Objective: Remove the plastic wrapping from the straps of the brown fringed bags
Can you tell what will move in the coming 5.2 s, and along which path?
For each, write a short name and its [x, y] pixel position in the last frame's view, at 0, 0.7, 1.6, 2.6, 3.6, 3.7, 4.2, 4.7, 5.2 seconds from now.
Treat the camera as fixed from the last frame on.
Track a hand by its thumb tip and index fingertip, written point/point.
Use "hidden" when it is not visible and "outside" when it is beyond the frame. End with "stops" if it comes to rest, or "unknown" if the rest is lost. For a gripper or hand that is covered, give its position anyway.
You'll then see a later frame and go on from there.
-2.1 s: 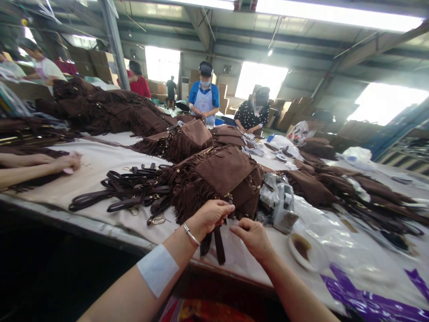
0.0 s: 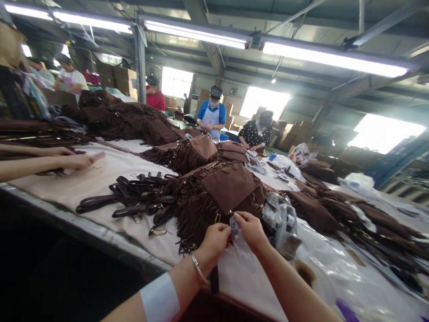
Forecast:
brown fringed bag with wrist strap: [225, 188] [224, 188] [226, 196] [230, 199] [229, 199] [230, 199] [227, 199] [225, 200] [223, 198]
short clear plastic wrapping strip: [239, 238] [238, 235] [218, 254] [222, 254] [228, 257] [233, 259] [227, 242] [229, 251] [229, 245]
left hand: [235, 227]/[233, 232] [232, 219]/[234, 226] [227, 238]/[225, 244] [230, 243]/[230, 245] [236, 247]/[234, 246] [237, 248]/[236, 247] [231, 243]/[232, 240] [238, 248]/[237, 251] [231, 238]/[232, 244]
right hand: [235, 214]/[233, 214] [234, 208]/[234, 215] [231, 232]/[228, 224] [235, 234]/[231, 232] [242, 228]/[239, 231] [241, 227]/[237, 229] [233, 237]/[230, 236] [228, 235]/[226, 238] [231, 231]/[230, 234]

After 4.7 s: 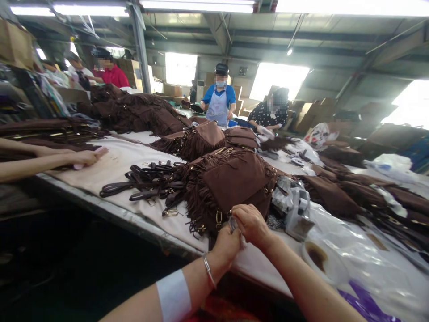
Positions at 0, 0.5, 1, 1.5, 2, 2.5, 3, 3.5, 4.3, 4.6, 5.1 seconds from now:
brown fringed bag with wrist strap: [231, 182] [228, 181] [230, 182] [234, 187] [228, 193] [228, 194] [231, 194] [230, 196] [234, 194] [232, 196] [232, 198]
short clear plastic wrapping strip: [235, 229] [235, 225] [236, 233] [237, 252] [223, 263] [217, 268] [219, 264] [219, 266] [222, 264] [222, 269] [223, 272]
left hand: [244, 227]/[243, 229] [236, 217]/[238, 224] [237, 216]/[240, 225] [239, 222]/[242, 223] [227, 229]/[227, 231] [228, 228]/[228, 239] [224, 227]/[226, 241] [230, 242]/[231, 244] [231, 229]/[226, 237] [231, 233]/[227, 241] [227, 240]/[226, 251]
right hand: [234, 215]/[232, 218] [237, 211]/[236, 215] [239, 229]/[239, 239] [234, 243]/[239, 257] [233, 237]/[229, 234] [231, 226]/[230, 233] [235, 230]/[231, 231] [231, 238]/[228, 242] [238, 227]/[233, 224] [234, 235]/[228, 235] [235, 227]/[235, 233]

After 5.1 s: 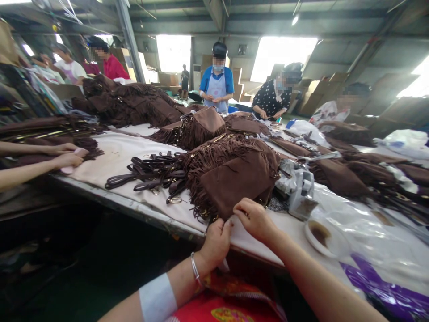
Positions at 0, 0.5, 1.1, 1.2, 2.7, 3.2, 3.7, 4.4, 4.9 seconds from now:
brown fringed bag with wrist strap: [233, 182] [228, 172] [228, 149] [231, 159] [228, 161] [227, 162] [226, 163] [224, 168] [224, 168]
short clear plastic wrapping strip: [226, 250] [205, 236] [202, 201] [208, 207] [207, 212] [208, 209] [209, 207] [204, 197] [205, 207]
left hand: [230, 222]/[229, 232] [216, 202]/[216, 210] [206, 173]/[207, 182] [211, 176]/[211, 185] [215, 184]/[212, 191] unknown
right hand: [237, 210]/[237, 215] [246, 182]/[248, 193] [231, 154]/[230, 156] [235, 162]/[235, 164] [309, 206]/[307, 208] unknown

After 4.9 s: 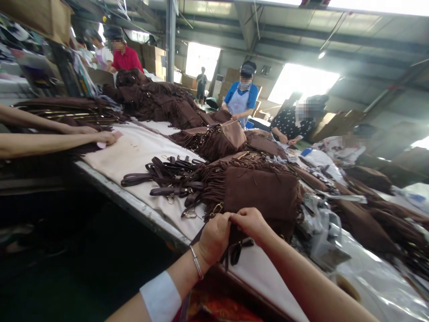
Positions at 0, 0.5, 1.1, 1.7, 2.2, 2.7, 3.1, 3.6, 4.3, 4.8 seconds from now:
brown fringed bag with wrist strap: [257, 195] [259, 196] [260, 197] [258, 198] [257, 200] [256, 200] [259, 202] [268, 179] [275, 179] [271, 178]
short clear plastic wrapping strip: [227, 232] [226, 244] [227, 249] [232, 233] [237, 252] [229, 246] [265, 225] stops
left hand: [229, 224]/[231, 215] [233, 221]/[232, 228] [234, 225]/[234, 234] [237, 228]/[236, 241] [241, 232]/[240, 240] [236, 229]/[237, 237] [220, 231]/[216, 227] [259, 239]/[261, 241] [270, 240]/[274, 240] [267, 236]/[269, 236]
right hand: [231, 215]/[236, 225] [236, 224]/[232, 228] [237, 227]/[233, 229] [238, 226]/[234, 230] [240, 225]/[236, 230] [247, 219]/[239, 227] [264, 215]/[266, 219] [295, 184]/[296, 182] [280, 290]/[275, 303] [354, 298]/[352, 298]

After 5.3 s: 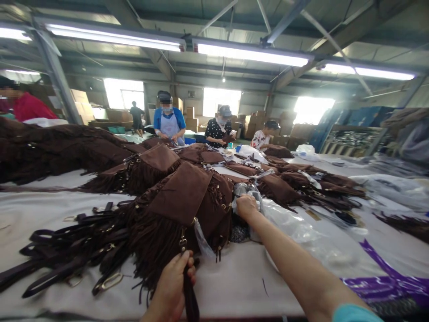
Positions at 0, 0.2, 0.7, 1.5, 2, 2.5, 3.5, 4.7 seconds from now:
brown fringed bag with wrist strap: [181, 193] [179, 195] [180, 196] [178, 195] [176, 195] [175, 195] [176, 202] [172, 206]
long clear plastic wrapping strip: [236, 204] [233, 205] [212, 255] [218, 246] [216, 247] [215, 249] [218, 264] outside
left hand: [191, 253]/[191, 253] [191, 252]/[190, 253] [207, 252]/[208, 260] [204, 259]/[203, 264] unknown
right hand: [238, 203]/[236, 205] [236, 203]/[235, 206] [219, 250]/[214, 254] [240, 219]/[239, 220] unknown

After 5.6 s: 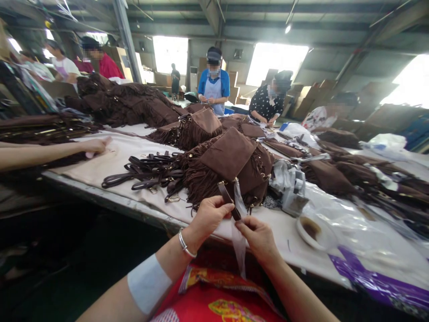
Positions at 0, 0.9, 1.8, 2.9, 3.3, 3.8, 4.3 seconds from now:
long clear plastic wrapping strip: [239, 245] [238, 246] [251, 242] [236, 238] [233, 240] [228, 209] [220, 250]
left hand: [236, 205]/[234, 209] [238, 216]/[234, 218] [231, 186]/[228, 189] [230, 197]/[231, 194] [227, 195]/[229, 200] [228, 186]/[226, 196] [231, 190]/[230, 194]
right hand: [237, 223]/[236, 228] [234, 222]/[232, 222] [231, 189]/[230, 196] [234, 206]/[229, 215] [233, 207]/[228, 214] [232, 219]/[229, 217] [236, 204]/[230, 202]

